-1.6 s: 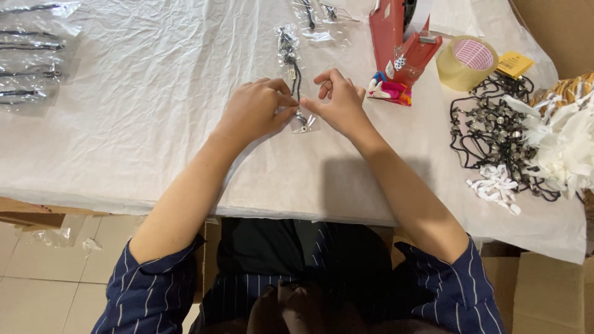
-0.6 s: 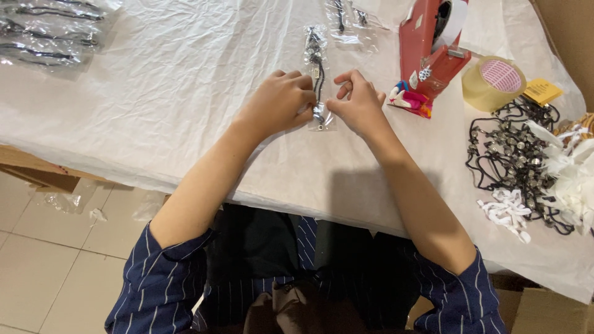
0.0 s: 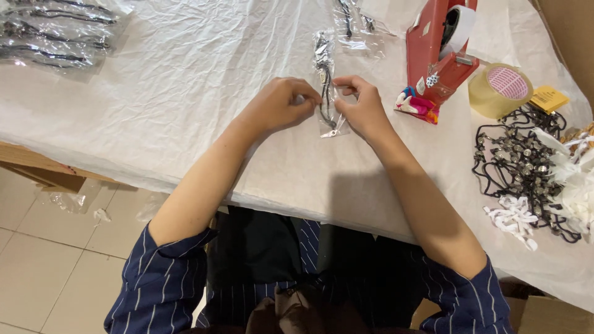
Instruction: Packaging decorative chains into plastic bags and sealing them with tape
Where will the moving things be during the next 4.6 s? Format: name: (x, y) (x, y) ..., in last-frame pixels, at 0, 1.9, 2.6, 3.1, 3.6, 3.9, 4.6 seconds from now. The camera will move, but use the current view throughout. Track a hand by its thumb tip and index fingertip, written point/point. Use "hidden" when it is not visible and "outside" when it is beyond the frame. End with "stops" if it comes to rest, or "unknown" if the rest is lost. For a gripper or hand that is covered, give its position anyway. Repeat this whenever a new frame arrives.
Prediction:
black cord chain in clear bag: (326, 83) (35, 2) (38, 0) (38, 0) (38, 0) hidden hidden
left hand: (315, 106)/(321, 103) outside (34, 0)/outside outside (119, 25)/(60, 2) (128, 8)/(85, 2) (342, 57)/(339, 59)
right hand: (336, 102)/(333, 82) (286, 134)/(275, 117) (287, 139)/(275, 122) (286, 137)/(276, 120) (287, 135)/(277, 119) (287, 133)/(280, 120) (344, 97)/(343, 86)

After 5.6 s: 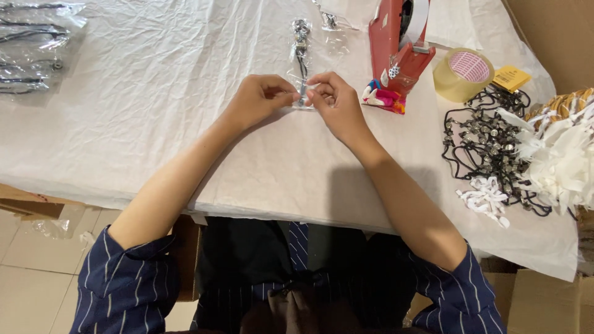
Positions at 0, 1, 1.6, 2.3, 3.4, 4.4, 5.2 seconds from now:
black cord chain in clear bag: (302, 62) (300, 53) (300, 54) (301, 54) (327, 78) (284, 93) (294, 86)
left hand: (296, 100)/(298, 93) (287, 85)/(288, 81) (286, 85)/(291, 92) (295, 94)/(302, 73) (300, 107)/(297, 84) (249, 82)/(260, 73) (297, 116)/(298, 92)
right hand: (308, 92)/(309, 80) (303, 89)/(304, 83) (305, 93)/(303, 91) (301, 95)/(303, 88) (351, 64)/(357, 57) (320, 108)/(321, 96) (311, 140)/(313, 140)

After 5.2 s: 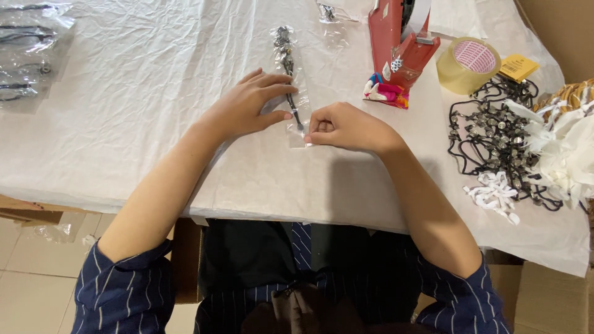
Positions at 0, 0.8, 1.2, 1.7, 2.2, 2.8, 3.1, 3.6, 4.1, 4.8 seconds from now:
left hand: (294, 117)/(295, 91) (297, 138)/(298, 94) (297, 132)/(297, 94) (295, 115)/(297, 95) (294, 114)/(297, 96) (294, 118)/(296, 96) (299, 131)/(297, 95) (300, 132)/(292, 119) (314, 151)/(303, 123) (318, 155)/(309, 127)
right hand: (310, 141)/(312, 140) (310, 140)/(318, 130) (312, 133)/(316, 126) (310, 117)/(316, 111) (310, 119)/(312, 99) (300, 133)/(304, 115) (299, 136)/(305, 116) (305, 124)/(307, 117) (312, 119)/(311, 119) (328, 87)/(324, 87)

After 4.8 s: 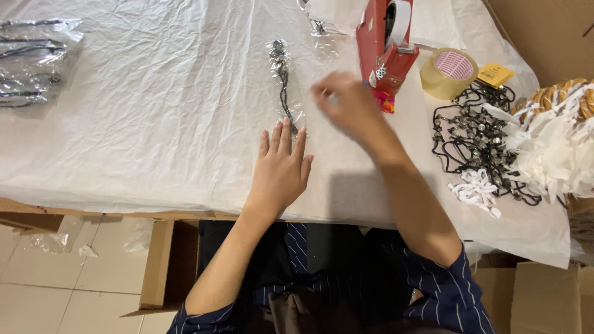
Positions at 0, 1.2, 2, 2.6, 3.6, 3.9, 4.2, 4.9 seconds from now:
right hand: (319, 92)/(316, 92) (408, 34)/(410, 40) (411, 52)/(402, 55) (408, 55)/(401, 60) (431, 47)/(403, 65) (412, 46)/(393, 61) (408, 47)/(394, 58) (405, 54)/(393, 65)

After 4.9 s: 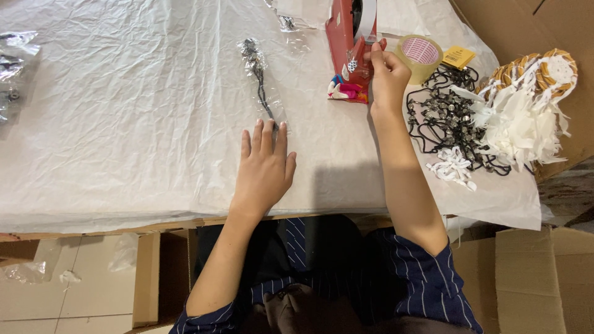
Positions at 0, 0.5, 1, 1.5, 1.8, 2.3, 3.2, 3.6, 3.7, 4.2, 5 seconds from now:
black cord chain in clear bag: (261, 88) (261, 87) (259, 87) (260, 86) (259, 86) (260, 86) (259, 86) (260, 86) (260, 87) (268, 99) (267, 100)
small piece of clear tape: hidden hidden (373, 43) (363, 56) (366, 47) (324, 54) (311, 81) (310, 75) (310, 73) (315, 74) (304, 79)
left hand: (293, 154)/(283, 125) (293, 154)/(283, 125) (293, 154)/(282, 124) (294, 154)/(283, 125) (294, 153)/(283, 124) (293, 153)/(283, 124) (293, 154)/(282, 124) (293, 155)/(283, 126) (294, 155)/(284, 127) (294, 173)/(288, 145) (292, 174)/(287, 144)
right hand: (375, 45)/(365, 56) (375, 45)/(365, 56) (374, 44)/(365, 52) (369, 53)/(359, 60) (371, 46)/(350, 57) (329, 56)/(324, 54) (308, 78)/(329, 33) (315, 76)/(315, 74) (316, 75)/(316, 74) (315, 73)/(316, 73) (307, 80)/(306, 78)

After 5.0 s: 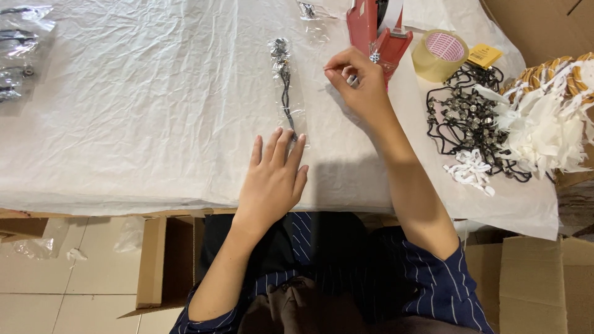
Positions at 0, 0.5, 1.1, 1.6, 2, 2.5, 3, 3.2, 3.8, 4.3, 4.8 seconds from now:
small piece of clear tape: (326, 70) (330, 74) (324, 78) (298, 97) (290, 109) (292, 110) (292, 111) (292, 111) (292, 111) (288, 111) (287, 112)
right hand: (328, 71)/(328, 69) (332, 74)/(333, 72) (322, 76)/(324, 53) (299, 96)/(299, 89) (294, 105)/(293, 99) (294, 106)/(293, 100) (294, 108)/(292, 101) (295, 107)/(292, 101) (295, 107)/(294, 102) (290, 110)/(299, 96) (277, 109)/(298, 94)

